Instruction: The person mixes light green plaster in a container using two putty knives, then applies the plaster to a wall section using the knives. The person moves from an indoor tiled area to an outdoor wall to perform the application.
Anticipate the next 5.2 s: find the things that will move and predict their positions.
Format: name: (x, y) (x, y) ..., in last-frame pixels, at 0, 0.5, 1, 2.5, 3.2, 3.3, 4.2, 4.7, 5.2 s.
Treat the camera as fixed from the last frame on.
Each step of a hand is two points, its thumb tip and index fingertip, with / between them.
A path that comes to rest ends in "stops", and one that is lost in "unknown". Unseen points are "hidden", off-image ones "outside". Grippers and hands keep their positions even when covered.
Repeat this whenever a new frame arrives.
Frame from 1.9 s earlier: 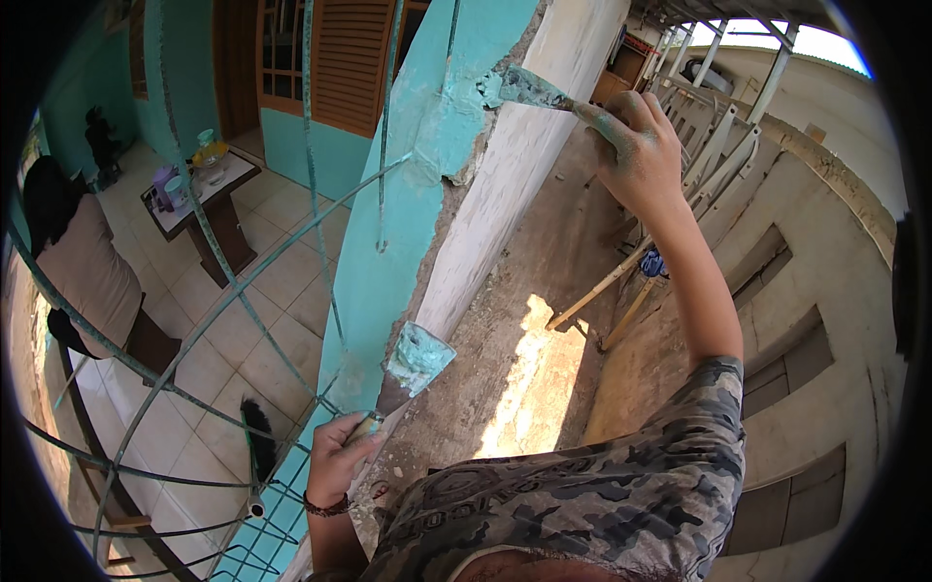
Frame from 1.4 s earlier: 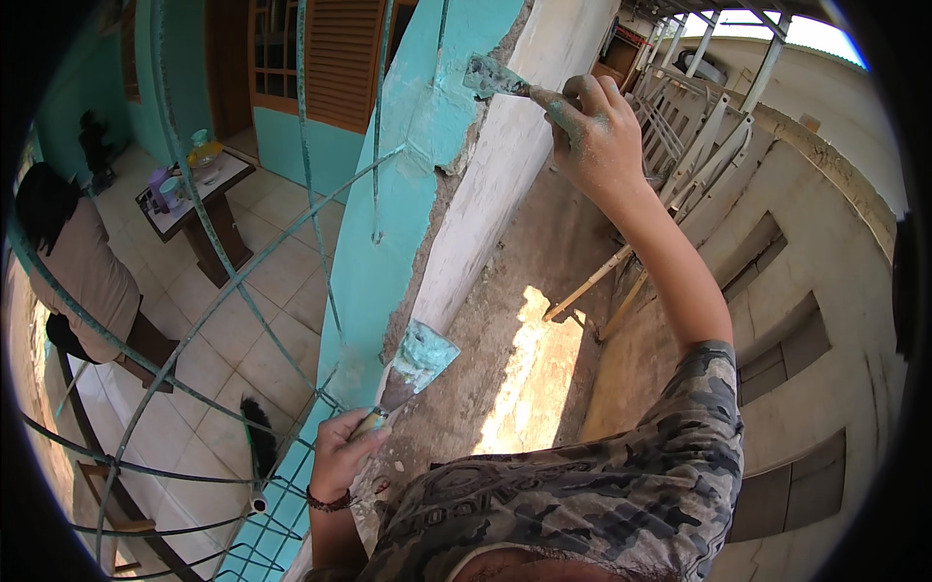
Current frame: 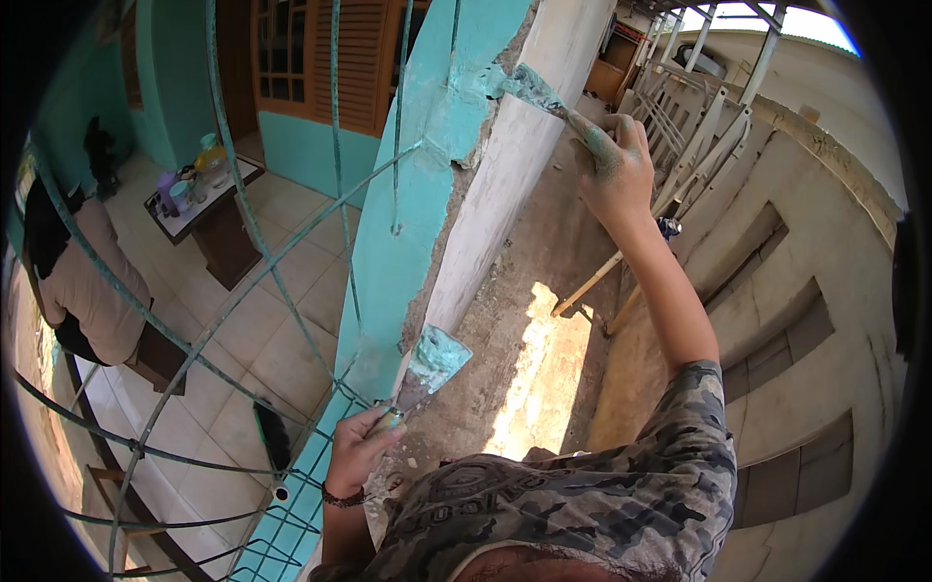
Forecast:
wide putty knife: (419, 383) (420, 386) (418, 399) (432, 367) (437, 351) (438, 349) (449, 351) (436, 350) (452, 397)
narrow putty knife: (558, 109) (539, 107) (538, 90) (497, 33) (508, 18) (507, 23) (513, 26) (523, 196) (520, 326)
left hand: (401, 432)/(401, 416) (401, 435)/(403, 425) (398, 451)/(399, 433) (428, 419)/(424, 411) (429, 406)/(425, 393) (429, 405)/(424, 391) (437, 408)/(431, 390) (443, 407)/(433, 392) (460, 443)/(450, 431)
right hand: (585, 148)/(570, 121) (564, 140)/(552, 116) (569, 114)/(552, 96) outside/(499, 2) outside outside outside (581, 44)/(575, 21) (547, 329)/(537, 331)

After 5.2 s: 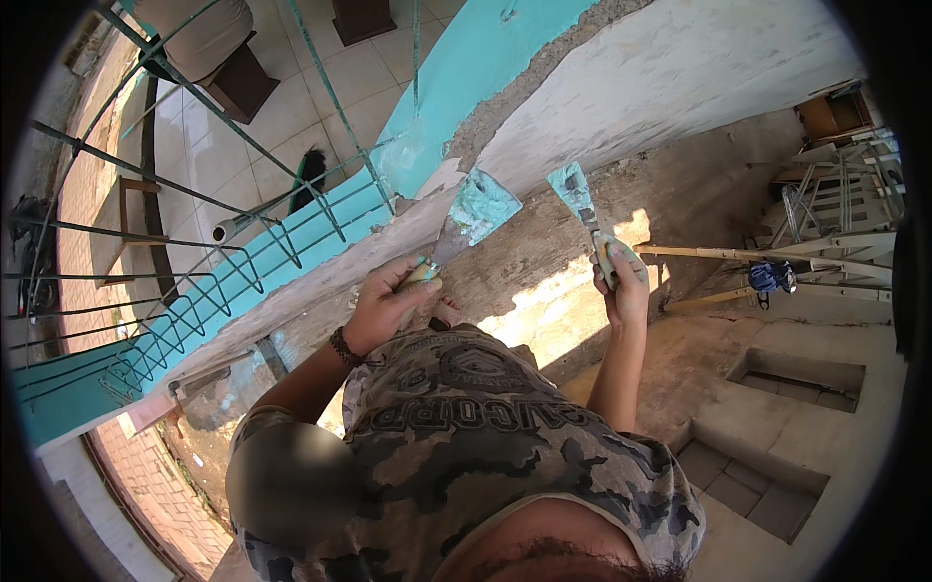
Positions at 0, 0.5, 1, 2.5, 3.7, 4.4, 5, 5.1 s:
wide putty knife: (459, 233) (392, 307) (297, 350) (309, 322) (325, 303) (443, 205) (452, 196) (456, 199)
narrow putty knife: (588, 218) (491, 301) (382, 342) (452, 214) (504, 227) (721, 81) (752, 41) (718, 85)
left hand: (429, 286)/(432, 268) (370, 355)/(372, 338) (296, 389)/(295, 386) (306, 362)/(303, 365) (313, 347)/(315, 347) (420, 262)/(421, 257) (436, 256)/(436, 251) (441, 257)/(439, 253)
right hand: (612, 244)/(601, 238) (509, 327)/(501, 318) (397, 351)/(393, 355) (465, 258)/(454, 255) (511, 255)/(500, 255) (713, 122)/(738, 104) (750, 85)/(771, 64) (710, 120)/(729, 102)

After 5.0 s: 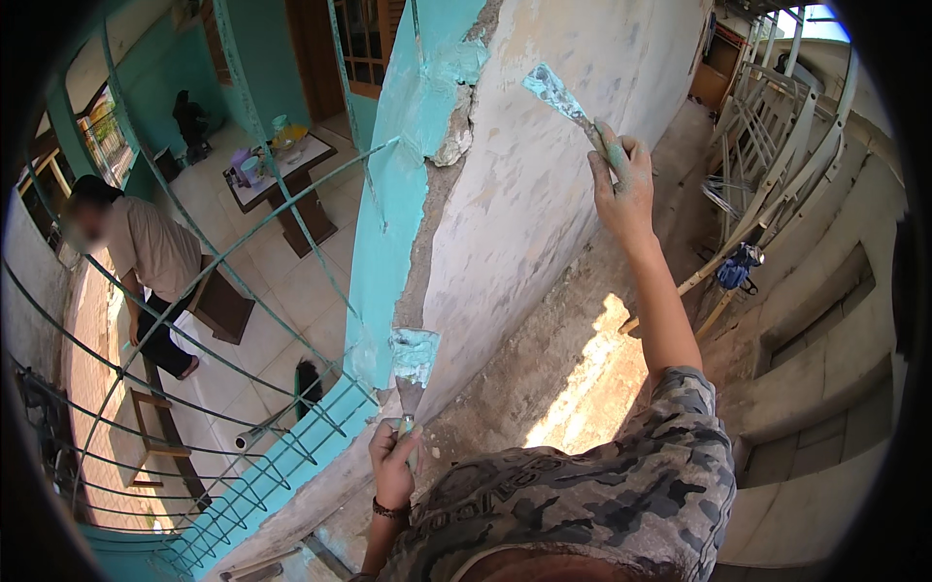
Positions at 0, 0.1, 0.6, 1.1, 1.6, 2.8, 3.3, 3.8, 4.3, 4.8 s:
wide putty knife: (411, 381) (415, 382) (465, 405) (385, 485) (349, 515) (384, 524) (357, 519) (361, 518) (352, 511) (351, 506)
narrow putty knife: (578, 116) (579, 173) (489, 429) (444, 486) (426, 444) (411, 506) (405, 501) (415, 507) (450, 502) (419, 528)
left hand: (415, 430)/(414, 426) (419, 430)/(417, 427) (450, 453)/(447, 448) (377, 522)/(377, 521) (353, 550)/(352, 546) (386, 554)/(384, 549) (364, 548)/(363, 542) (366, 550)/(365, 544) (352, 547)/(352, 540) (347, 545)/(342, 538)
right hand: (597, 157)/(602, 124) (587, 209)/(595, 180) (494, 431)/(493, 435) (446, 504)/(448, 506) (430, 458)/(432, 456) (425, 523)/(429, 523) (424, 520)/(425, 520) (421, 521)/(429, 521) (461, 521)/(458, 523) (433, 552)/(434, 548)

